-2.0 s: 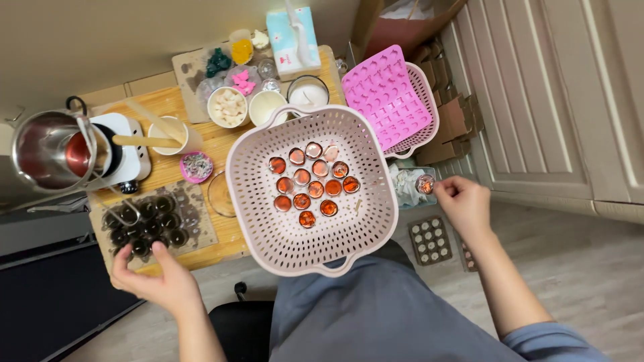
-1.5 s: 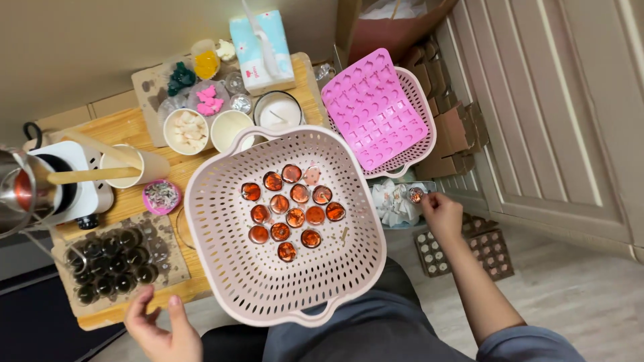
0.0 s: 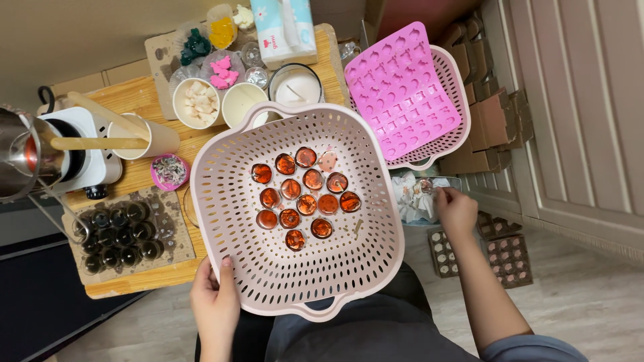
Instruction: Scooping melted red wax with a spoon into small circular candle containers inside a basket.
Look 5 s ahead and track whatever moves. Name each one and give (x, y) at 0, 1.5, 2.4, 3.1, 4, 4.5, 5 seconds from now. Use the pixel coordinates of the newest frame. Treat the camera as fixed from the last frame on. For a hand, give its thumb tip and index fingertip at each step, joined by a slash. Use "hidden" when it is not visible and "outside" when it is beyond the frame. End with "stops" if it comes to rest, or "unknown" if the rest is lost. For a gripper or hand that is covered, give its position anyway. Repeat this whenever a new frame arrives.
large pale pink perforated basket: (298, 209) (296, 230) (296, 230) (296, 230) (296, 230) (288, 229) (296, 222)
white paper tissue: (289, 20) outside (263, 82) (309, 236) (325, 233) (317, 179) (321, 178)
left hand: (226, 261)/(225, 255) (294, 63)/(313, 41) (222, 100)/(265, 79) (304, 234)/(290, 197) (292, 266)/(279, 240) (216, 264)/(191, 250) (223, 258)/(204, 236)
right hand: (437, 188)/(442, 187) outside (376, 9)/(357, 30) (335, 234)/(332, 209) (363, 222)/(346, 212) (348, 178)/(331, 168) (353, 172)/(338, 168)

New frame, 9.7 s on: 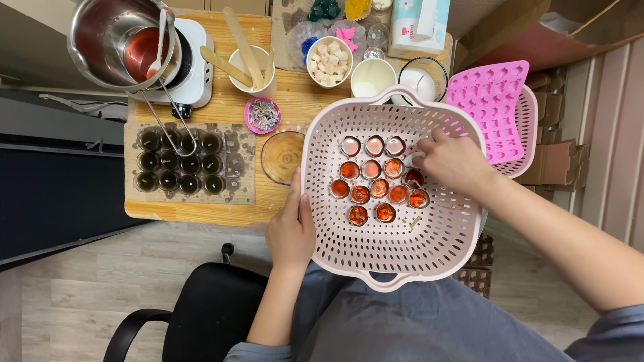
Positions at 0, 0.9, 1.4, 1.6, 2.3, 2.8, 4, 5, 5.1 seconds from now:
white paper tissue: (416, 158) (416, 158) (439, 158) (444, 180) (427, 226) (421, 214) (413, 147) (406, 153) (407, 152)
left hand: (307, 197)/(298, 169) (308, 195)/(298, 167) (312, 197)/(293, 173) (313, 195)/(289, 172) (417, 220)/(418, 199) (412, 216)/(407, 200) (320, 187)/(289, 161) (309, 188)/(303, 164) (309, 187)/(302, 163)
right hand: (433, 166)/(422, 162) (433, 166)/(421, 159) (456, 162)/(441, 152) (457, 168)/(447, 160) (434, 208)/(429, 195) (451, 222)/(431, 204) (426, 151)/(427, 150) (413, 156)/(408, 149) (415, 157)/(408, 150)

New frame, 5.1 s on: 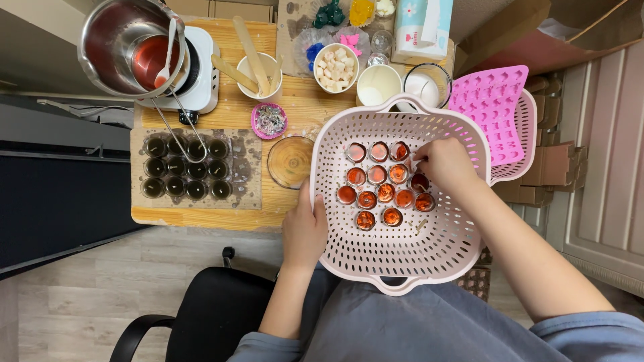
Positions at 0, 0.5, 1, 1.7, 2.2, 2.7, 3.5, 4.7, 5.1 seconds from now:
large pale pink perforated basket: (399, 193) (400, 193) (399, 193) (397, 197) (386, 202) (335, 220) (299, 237) (297, 233) (295, 231)
white paper tissue: (417, 160) (417, 163) (413, 162) (509, 175) (539, 190) (470, 173) (405, 164) (408, 180) (420, 178)
left hand: (321, 197)/(314, 173) (319, 198)/(311, 173) (320, 198)/(313, 174) (321, 201)/(319, 199) (303, 212)/(302, 212) (259, 250)/(259, 248) (227, 279)/(232, 279) (226, 275)/(229, 276) (224, 275)/(226, 276)
right hand: (425, 164)/(417, 157) (429, 165)/(423, 161) (425, 162)/(417, 157) (513, 180)/(512, 168) (534, 187)/(532, 182) (475, 173)/(477, 166) (408, 159)/(403, 154) (413, 178)/(399, 172) (433, 176)/(431, 171)

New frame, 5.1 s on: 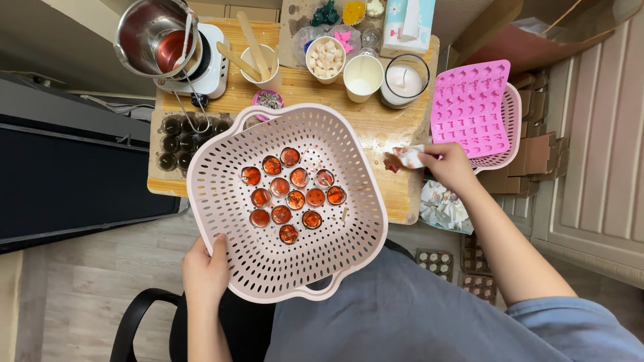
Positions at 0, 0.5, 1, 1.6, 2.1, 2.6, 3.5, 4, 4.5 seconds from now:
large pale pink perforated basket: (288, 203) (287, 199) (291, 201) (280, 199) (268, 199) (265, 202) (265, 211) stops
white paper tissue: (406, 157) (462, 195) (453, 202) hidden hidden hidden hidden hidden hidden
white paper tissue: (410, 20) (410, 20) (410, 20) outside hidden hidden (406, 145) (395, 161) (383, 150)
left hand: (221, 236)/(223, 239) (222, 232)/(225, 233) (224, 232)/(226, 234) (214, 235)/(217, 237) (205, 240)/(208, 237) (201, 245)/(204, 242) (203, 258)/(205, 255) stops
right hand: (422, 158)/(420, 154) (465, 201)/(465, 196) (491, 138)/(492, 130) outside/(432, 1) unknown

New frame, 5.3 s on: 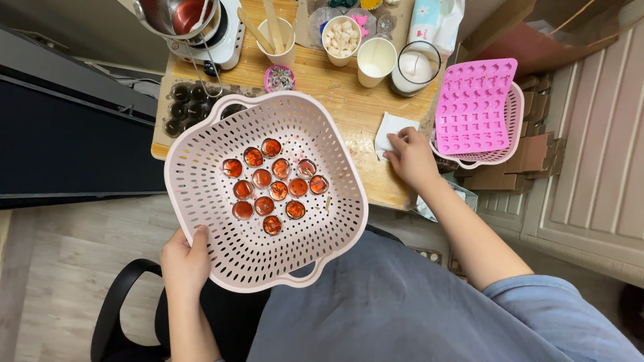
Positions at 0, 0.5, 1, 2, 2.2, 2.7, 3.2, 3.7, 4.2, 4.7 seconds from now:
large pale pink perforated basket: (266, 191) (273, 187) (275, 185) (272, 185) (272, 186) (270, 184) (270, 184) (268, 184) (267, 182) (261, 175)
white paper tissue: (393, 135) (393, 135) (387, 141) (404, 140) (398, 138) (392, 144) (385, 141) (385, 148) (408, 147) (398, 157)
right hand: (387, 156)/(389, 137) (389, 154)/(389, 144) (387, 160)/(386, 150) (413, 145)/(415, 136) (411, 142)/(410, 130) (406, 149)/(396, 138) (399, 146)/(386, 135) (400, 160)/(386, 148) (415, 148)/(413, 144) (407, 164)/(400, 154)

